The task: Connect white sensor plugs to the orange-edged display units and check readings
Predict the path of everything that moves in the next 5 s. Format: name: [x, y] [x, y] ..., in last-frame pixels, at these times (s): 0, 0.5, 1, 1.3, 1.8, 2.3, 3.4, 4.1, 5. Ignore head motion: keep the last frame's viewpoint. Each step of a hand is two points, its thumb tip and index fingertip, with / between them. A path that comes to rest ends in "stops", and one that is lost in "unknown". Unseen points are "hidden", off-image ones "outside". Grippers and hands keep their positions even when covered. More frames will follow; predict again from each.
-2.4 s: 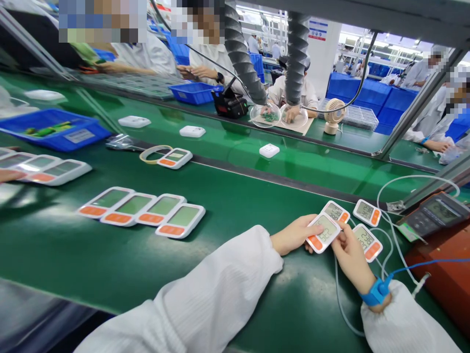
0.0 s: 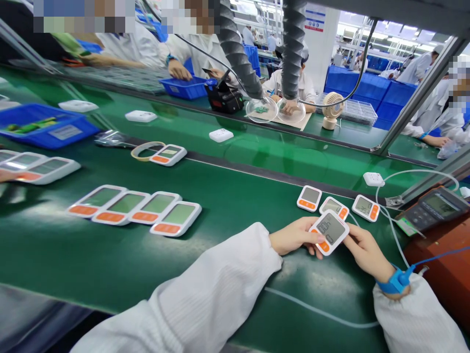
white and orange display unit: [329, 232] [318, 214] [287, 182] [293, 191] stops
white and orange display unit: [334, 208] [334, 208] [334, 208] [334, 211] [341, 218] [322, 227] [276, 184] [278, 188] [278, 188]
white and orange display unit: [365, 208] [365, 208] [365, 208] [365, 208] [365, 208] [365, 208] [362, 207] [342, 222] [312, 200]
thin translucent tube: hidden [365, 242] [317, 243] stops
left hand: [331, 242]/[331, 236] [321, 224]/[320, 219] [292, 187]/[289, 186] [292, 193]/[291, 197] [333, 236]/[340, 225] [327, 219]/[329, 223] [271, 181]/[273, 184] [337, 254]/[339, 224] [315, 211]/[310, 200]
right hand: [338, 234]/[328, 233] [327, 255]/[324, 264] [340, 227]/[344, 209] [334, 223]/[344, 205] [334, 230]/[352, 214] [337, 229]/[330, 223] [357, 216]/[365, 200] [335, 234]/[347, 211] [339, 227]/[340, 216]

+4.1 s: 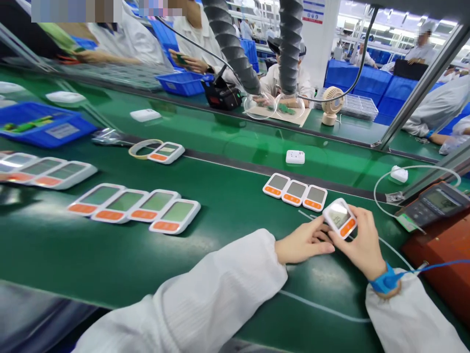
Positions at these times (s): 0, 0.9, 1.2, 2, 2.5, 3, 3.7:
white and orange display unit: [315, 198] [315, 198] [315, 198] [315, 198] [315, 198] [315, 198] [327, 195]
white and orange display unit: [276, 184] [276, 184] [276, 184] [286, 183] [285, 185] [311, 153] [312, 133]
white and orange display unit: [340, 218] [310, 196] [251, 165] [272, 172] [273, 172] [271, 156] [268, 131]
left hand: [336, 250]/[338, 220] [313, 208]/[309, 196] [259, 172]/[255, 166] [284, 192]/[278, 173] [280, 187]/[269, 174] [305, 157]/[291, 147] [330, 196]/[321, 179]
right hand: [334, 230]/[346, 207] [338, 223]/[339, 212] [330, 227]/[332, 234] [320, 232]/[320, 233] [318, 230]/[318, 231] stops

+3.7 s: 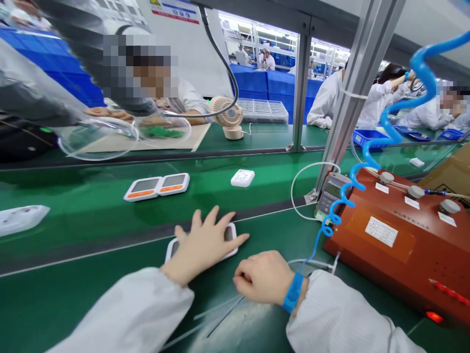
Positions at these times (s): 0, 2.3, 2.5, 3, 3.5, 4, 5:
white and orange display unit: [228, 238] [80, 219] stops
white and orange display unit: [178, 251] [30, 229] stops
white and orange display unit: hidden hidden hidden [222, 266] [224, 272] stops
thin translucent tube: hidden [226, 303] [220, 307] [247, 277] [301, 273] [303, 275] [305, 272]
right hand: [235, 281]/[238, 280] [221, 314]/[232, 292] [225, 306]/[236, 294] [254, 254]/[236, 249] [238, 268]/[236, 273] [239, 269]/[239, 276] [233, 275]/[230, 281]

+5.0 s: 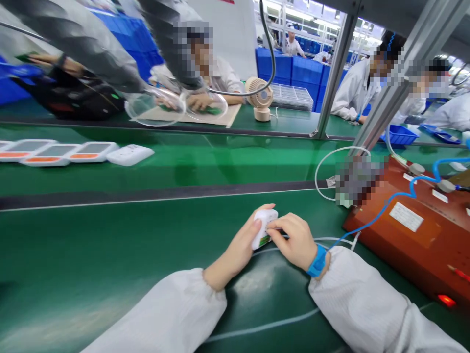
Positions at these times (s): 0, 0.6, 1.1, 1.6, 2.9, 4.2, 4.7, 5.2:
white and orange display unit: [264, 227] [266, 219] [270, 217] stops
left hand: [263, 217]/[274, 207] [274, 217]/[258, 194] [279, 226]/[265, 199] stops
right hand: [270, 229]/[266, 234] [265, 229]/[277, 199] [279, 216]/[278, 201] [277, 217]/[279, 200] [277, 218]/[278, 201] [277, 218]/[278, 201] [276, 219]/[277, 201] [274, 220]/[278, 201]

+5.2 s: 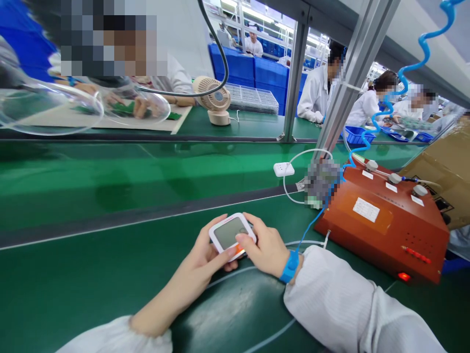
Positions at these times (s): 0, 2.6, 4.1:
white and orange display unit: [233, 235] [249, 212] [249, 212]
white and orange display unit: hidden outside [216, 258]
thin translucent tube: [307, 242] [268, 224] [268, 224]
thin translucent tube: hidden [218, 242] [242, 251]
left hand: [240, 246]/[227, 217] [30, 316]/outside [214, 245]/[229, 230]
right hand: [236, 238]/[240, 215] [248, 250]/[214, 242] [230, 252]/[230, 259]

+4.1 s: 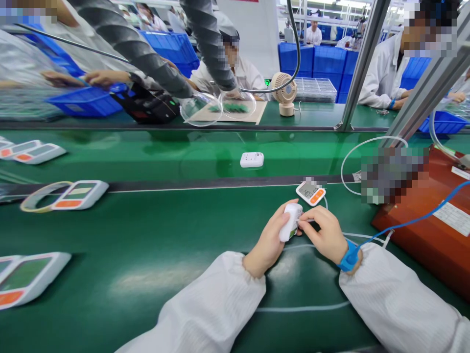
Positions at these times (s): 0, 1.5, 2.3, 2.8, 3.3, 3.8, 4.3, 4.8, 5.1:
white and orange display unit: [290, 222] [293, 223] [293, 224] [292, 224] [297, 216] stops
thin translucent tube: [308, 222] [309, 224] [309, 224] [308, 222] [323, 212] stops
left hand: [290, 211]/[297, 202] [293, 214]/[300, 203] [295, 214]/[299, 203] [294, 215]/[298, 203] [300, 216]/[296, 200] [303, 227]/[296, 200] stops
right hand: [300, 220]/[299, 226] [302, 222]/[301, 230] [303, 223]/[302, 229] [300, 222]/[299, 229] [299, 225]/[302, 198] [302, 220]/[305, 196] [301, 220]/[303, 198] stops

